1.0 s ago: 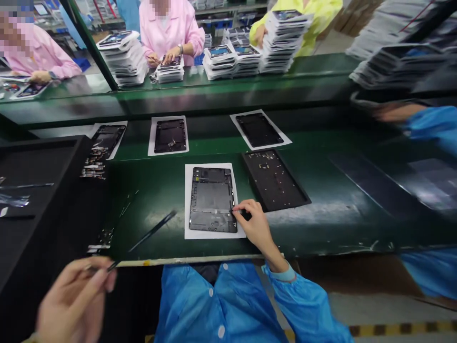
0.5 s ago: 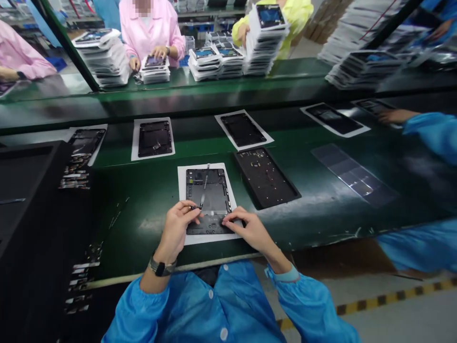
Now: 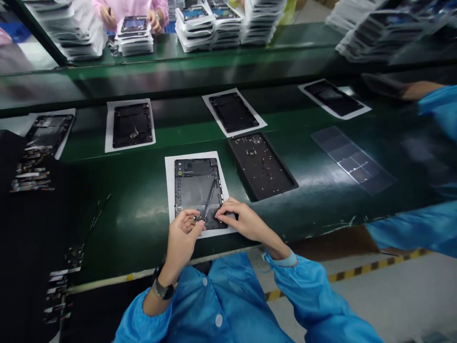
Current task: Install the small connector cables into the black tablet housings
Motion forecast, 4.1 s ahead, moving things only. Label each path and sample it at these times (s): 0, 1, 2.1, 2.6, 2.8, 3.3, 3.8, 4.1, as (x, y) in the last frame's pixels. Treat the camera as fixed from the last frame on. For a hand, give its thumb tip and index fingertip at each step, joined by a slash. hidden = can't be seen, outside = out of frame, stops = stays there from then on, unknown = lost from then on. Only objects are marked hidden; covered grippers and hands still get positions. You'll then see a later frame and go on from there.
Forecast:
black tablet housing on white sheet: (233, 111) (233, 111) (233, 111) (233, 111) (233, 111) (233, 111) (233, 111) (190, 110)
flex cable with small connector board: (209, 199) (212, 198) (218, 201) (220, 201) (218, 201) (225, 196) (216, 197) (139, 123)
left hand: (204, 219)/(198, 214) (208, 217)/(201, 213) (218, 221)/(211, 216) (220, 222)/(212, 218) (216, 220)/(210, 217) (218, 223)/(211, 220) (209, 221)/(207, 221) (183, 194)/(188, 192)
right hand: (217, 215)/(216, 220) (228, 214)/(227, 219) (220, 222)/(222, 225) (220, 224)/(224, 226) (218, 223)/(221, 225) (218, 225)/(222, 227) (222, 214)/(218, 208) (217, 134)/(215, 135)

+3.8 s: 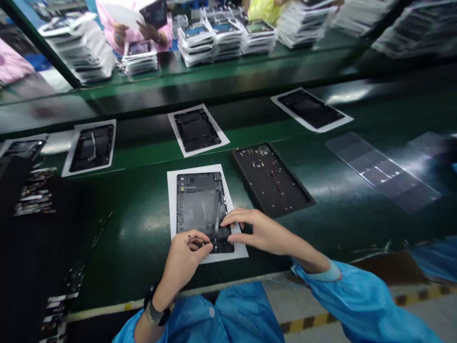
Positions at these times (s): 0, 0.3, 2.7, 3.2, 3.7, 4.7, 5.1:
black tablet housing on white sheet: (204, 211) (203, 215) (111, 157) stops
black tablet housing on white sheet: (197, 130) (190, 128) (198, 211) stops
flex cable with small connector board: (218, 218) (115, 155) stops
flex cable with small connector board: hidden hidden hidden hidden (171, 194) (214, 215) (215, 214)
left hand: (212, 243)/(210, 243) (184, 212)/(189, 210) outside unknown
right hand: (225, 238)/(221, 230) (219, 148)/(217, 149) unknown

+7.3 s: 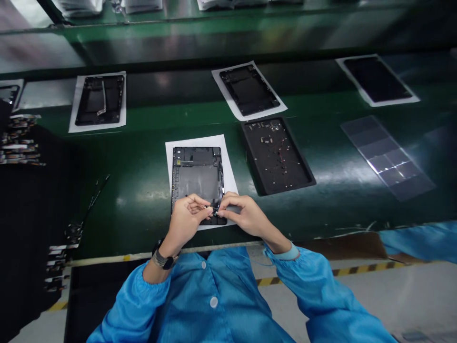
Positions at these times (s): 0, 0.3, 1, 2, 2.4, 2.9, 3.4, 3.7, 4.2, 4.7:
black tablet housing on white sheet: (198, 182) (198, 182) (198, 182) (168, 114) (165, 101) (108, 87) stops
black tablet housing on white sheet: (248, 90) (248, 90) (248, 90) (225, 93) (221, 89) (201, 174) (197, 184) stops
flex cable with small connector board: (218, 186) (219, 187) (216, 189) (174, 116) hidden hidden hidden hidden hidden hidden
left hand: (215, 209)/(209, 206) (215, 209)/(208, 206) (211, 211)/(206, 207) (160, 74)/(158, 74) (156, 65)/(156, 60) (121, 192)/(127, 184) (87, 236)/(84, 223) (102, 220)/(102, 212) (102, 207)/(98, 207) unknown
right hand: (216, 210)/(219, 215) (216, 210)/(219, 214) (217, 213)/(215, 211) (246, 97)/(253, 100) (237, 94)/(242, 101) (219, 189)/(224, 191) (233, 208)/(233, 204) (250, 203)/(247, 201) (288, 166)/(282, 162) (284, 142)/(283, 145)

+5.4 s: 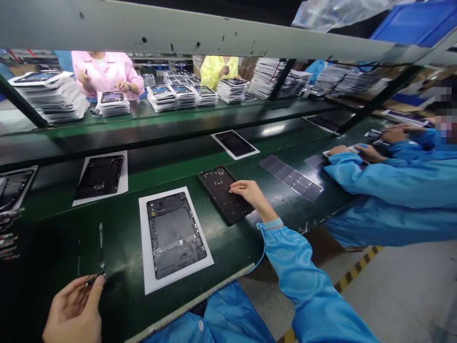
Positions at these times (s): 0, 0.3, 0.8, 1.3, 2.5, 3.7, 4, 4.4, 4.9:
flex cable with small connector board: (101, 251) (105, 245) (148, 208) (175, 202) (182, 253) (175, 266) (172, 270) (172, 270) (160, 213)
left hand: (110, 275)/(87, 276) (111, 270)/(89, 272) (150, 233)/(139, 232) (174, 215)/(170, 214) (178, 230)/(181, 225) (178, 239)/(184, 234) (178, 241)/(185, 238) (179, 242)/(186, 238) (141, 217)/(135, 212)
right hand: (229, 189)/(230, 188) (228, 190)/(229, 189) (220, 193)/(220, 194) (182, 220)/(181, 222) (184, 225)/(183, 231) (181, 238)/(183, 242) (181, 242)/(183, 244) (181, 243)/(182, 244) (196, 249)/(199, 250)

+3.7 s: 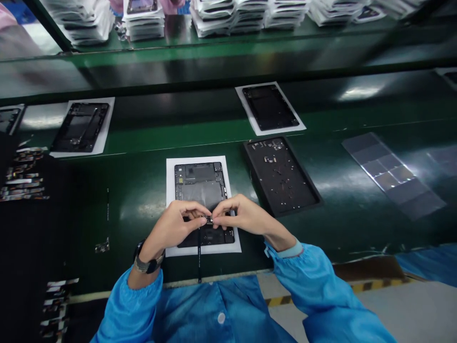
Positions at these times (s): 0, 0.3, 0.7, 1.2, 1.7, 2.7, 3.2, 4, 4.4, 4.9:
flex cable with small connector board: (199, 250) (196, 252) (196, 252) (190, 186) (198, 191) (209, 202) (221, 211) (226, 216) (222, 212) (226, 214)
left hand: (207, 219)/(214, 216) (206, 222)/(215, 221) (207, 223)/(216, 222) (166, 187)/(160, 179) (178, 190)/(170, 184) (196, 202)/(194, 188) (209, 229)/(201, 219) (214, 237)/(209, 231) (213, 236)/(207, 233) (218, 237)/(209, 231)
right hand: (211, 222)/(212, 224) (211, 226)/(212, 226) (210, 227)/(210, 226) (223, 232)/(226, 232) (214, 228)/(218, 232) (213, 227)/(212, 228) (213, 236)/(210, 238) (214, 238)/(212, 243) (214, 237)/(213, 243) (215, 238)/(217, 244)

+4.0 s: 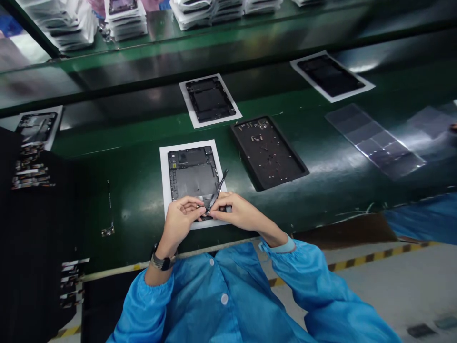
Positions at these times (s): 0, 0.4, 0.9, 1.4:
flex cable with small connector board: (218, 191) (214, 188) (218, 189) (199, 189)
left hand: (207, 209)/(203, 205) (207, 209)/(202, 207) (211, 209)/(204, 206) (198, 211)/(196, 212)
right hand: (208, 212)/(208, 217) (209, 212)/(209, 217) (210, 212)/(212, 217) (222, 193)/(217, 194)

